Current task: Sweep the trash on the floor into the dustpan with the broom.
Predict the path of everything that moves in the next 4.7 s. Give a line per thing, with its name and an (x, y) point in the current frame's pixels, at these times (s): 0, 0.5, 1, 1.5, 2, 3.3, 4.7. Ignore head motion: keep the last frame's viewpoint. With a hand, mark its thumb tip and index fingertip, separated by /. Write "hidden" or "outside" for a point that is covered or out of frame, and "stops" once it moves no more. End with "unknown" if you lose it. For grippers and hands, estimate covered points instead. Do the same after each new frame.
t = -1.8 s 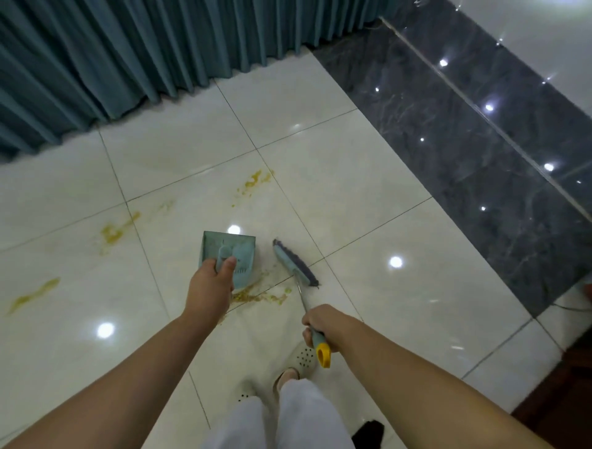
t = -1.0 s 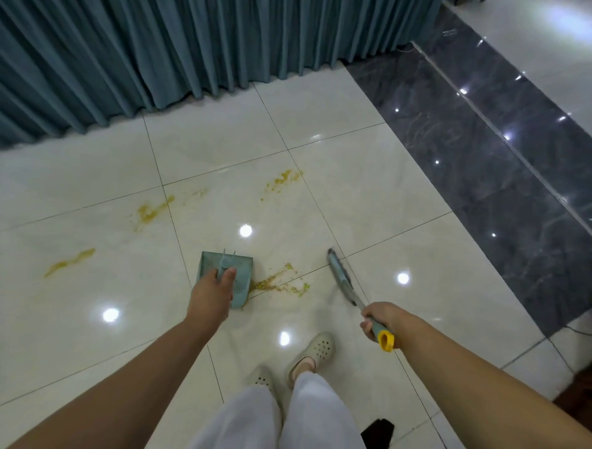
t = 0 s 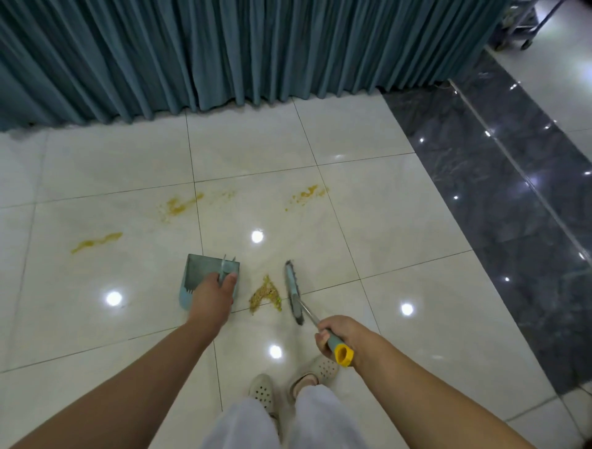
teal long-handled dustpan: (210, 273) (265, 246) (340, 196) (360, 172) (306, 192) (345, 228) (325, 239)
teal broom with yellow handle tip: (311, 315) (354, 280) (429, 224) (413, 201) (354, 230) (443, 258) (411, 262)
left hand: (230, 271)/(230, 288) (279, 244)/(276, 258) (344, 193)/(340, 207) (357, 172)/(358, 182) (303, 191)/(304, 203) (348, 226)/(345, 240) (331, 238)/(327, 251)
right hand: (319, 333)/(319, 331) (365, 301)/(367, 299) (430, 233)/(431, 234) (413, 213)/(409, 213) (360, 247)/(358, 250) (445, 267)/(443, 270) (422, 267)/(420, 271)

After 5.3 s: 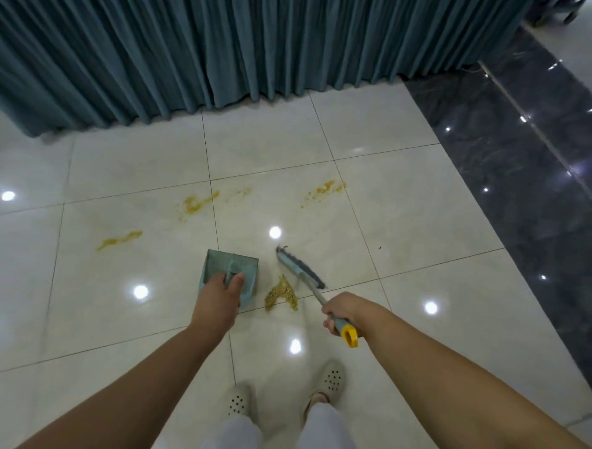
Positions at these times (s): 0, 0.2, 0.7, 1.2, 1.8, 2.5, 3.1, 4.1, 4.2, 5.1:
teal long-handled dustpan: (231, 270) (213, 277) (275, 257) (326, 239) (312, 236) (196, 285) (141, 326) (163, 393) (166, 406) (204, 416)
teal broom with yellow handle tip: (319, 296) (315, 302) (400, 271) (430, 274) (417, 275) (296, 322) (273, 368) (268, 372) (271, 372) (284, 379)
left hand: (240, 272)/(239, 285) (229, 277)/(228, 292) (286, 259)/(284, 273) (332, 243)/(328, 253) (323, 240)/(318, 251) (207, 289)/(205, 303) (160, 326)/(161, 340) (161, 389)/(161, 405) (157, 395)/(156, 414) (187, 388)/(176, 418)
right hand: (328, 313)/(326, 314) (332, 317)/(332, 319) (407, 287)/(403, 289) (438, 285)/(435, 287) (427, 290)/(426, 293) (303, 344)/(303, 347) (287, 393)/(294, 392) (279, 385)/(277, 391) (284, 386)/(281, 390) (298, 400)/(302, 405)

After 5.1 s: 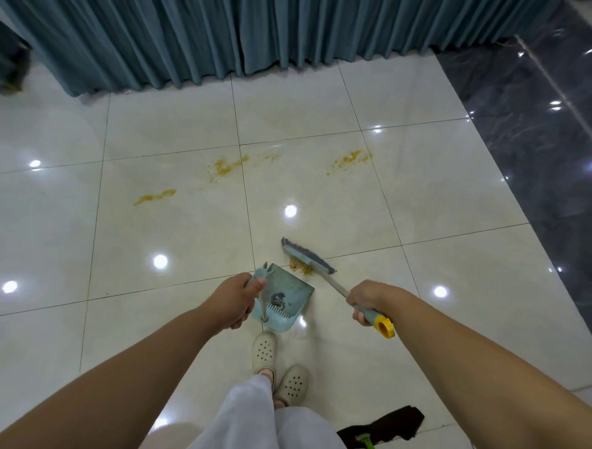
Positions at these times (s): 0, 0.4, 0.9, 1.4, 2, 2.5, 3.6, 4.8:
teal long-handled dustpan: (280, 296) (286, 311) (261, 314) (226, 322) (197, 324) (186, 333) (154, 327) (117, 329)
teal broom with yellow handle tip: (338, 287) (340, 312) (319, 299) (307, 330) (283, 335) (255, 353) (252, 324) (214, 326)
left hand: (266, 274)/(257, 296) (273, 295)/(265, 314) (237, 312)/(228, 333) (205, 309)/(194, 337) (188, 303)/(170, 326) (180, 305)/(160, 327) (140, 300)/(121, 323) (91, 316)/(71, 335)
right hand: (351, 303)/(354, 309) (365, 324)/(367, 330) (337, 315)/(339, 317) (326, 350)/(328, 352) (293, 355)/(291, 362) (272, 377)/(271, 383) (272, 346)/(271, 354) (228, 343)/(224, 352)

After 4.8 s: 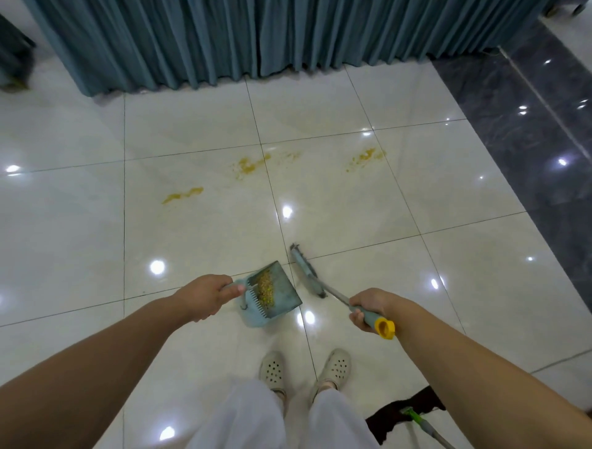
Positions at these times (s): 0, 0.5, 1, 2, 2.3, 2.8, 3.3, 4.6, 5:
teal long-handled dustpan: (266, 294) (262, 300) (249, 305) (231, 312) (227, 313) (212, 313) (198, 309) (247, 252) (283, 310)
teal broom with yellow handle tip: (335, 293) (325, 297) (319, 301) (298, 299) (297, 287) (279, 300) (271, 259) (285, 206) (296, 233)
left hand: (244, 284)/(228, 302) (234, 275)/(214, 297) (215, 285)/(195, 308) (195, 299)/(168, 323) (189, 312)/(164, 335) (179, 311)/(153, 335) (153, 318)/(131, 349) (236, 272)/(260, 292) (286, 334)/(315, 349)
right hand: (351, 306)/(351, 313) (350, 308)/(350, 312) (333, 313)/(334, 318) (322, 307)/(323, 310) (323, 298)/(325, 304) (309, 306)/(311, 311) (296, 264)/(299, 265) (302, 197)/(308, 193) (304, 223)/(313, 220)

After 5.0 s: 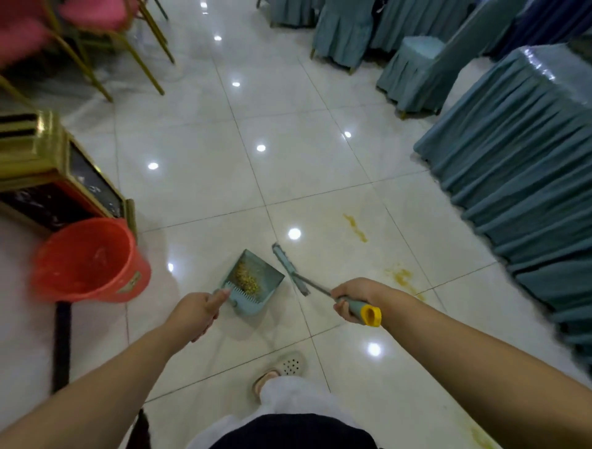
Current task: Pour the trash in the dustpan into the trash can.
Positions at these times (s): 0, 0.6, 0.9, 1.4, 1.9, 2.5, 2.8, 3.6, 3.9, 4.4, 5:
teal long-handled dustpan: (250, 282) outside outside outside outside outside outside outside outside (166, 405) (223, 292)
teal broom with yellow handle tip: (320, 289) (194, 359) (104, 382) (121, 346) (155, 332) (138, 390) (114, 423) outside outside (159, 400) (232, 268)
left hand: (229, 287)/(218, 317) outside outside (50, 412)/(2, 429) (77, 442)/outside outside outside outside outside (144, 349)/(168, 384) (236, 287)/(254, 312)
right hand: (332, 297)/(336, 303) (229, 334)/(229, 338) (158, 343)/(160, 352) (182, 321)/(181, 329) (202, 309)/(205, 317) (192, 346)/(196, 354) (176, 364)/(180, 373) (109, 392)/(99, 384) (109, 409)/(92, 411) (219, 343)/(213, 350) (268, 262)/(272, 270)

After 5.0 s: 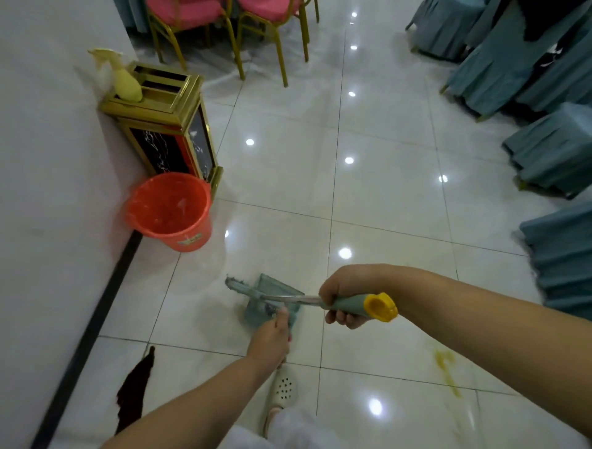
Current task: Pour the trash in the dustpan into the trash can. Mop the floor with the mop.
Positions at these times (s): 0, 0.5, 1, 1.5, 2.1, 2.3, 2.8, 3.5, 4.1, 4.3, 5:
teal long-handled dustpan: (273, 305) (286, 294) (291, 294) (272, 277) (238, 203) (230, 182) (232, 163) (248, 242) (248, 242) hidden hidden
teal broom with yellow handle tip: (298, 299) (325, 297) (345, 297) (308, 278) (249, 148) (238, 123) (242, 105) (245, 108) hidden hidden hidden
mop with green grip and dark head: (134, 393) (134, 393) (134, 393) (134, 393) (134, 393) (134, 393) (134, 393) (134, 393) (134, 393) outside outside
left hand: (285, 305)/(291, 338) (309, 298)/(310, 325) (326, 318)/(318, 330) (301, 296)/(301, 300) (260, 189)/(274, 202) (255, 175)/(263, 182) (252, 157)/(253, 159) (188, 180)/(186, 173) outside outside outside
right hand: (329, 304)/(330, 314) (336, 323)/(335, 322) (343, 313)/(348, 320) (318, 279)/(291, 273) (258, 169)/(250, 161) (252, 137)/(247, 132) (253, 117)/(251, 110) (194, 151)/(190, 153) outside outside outside

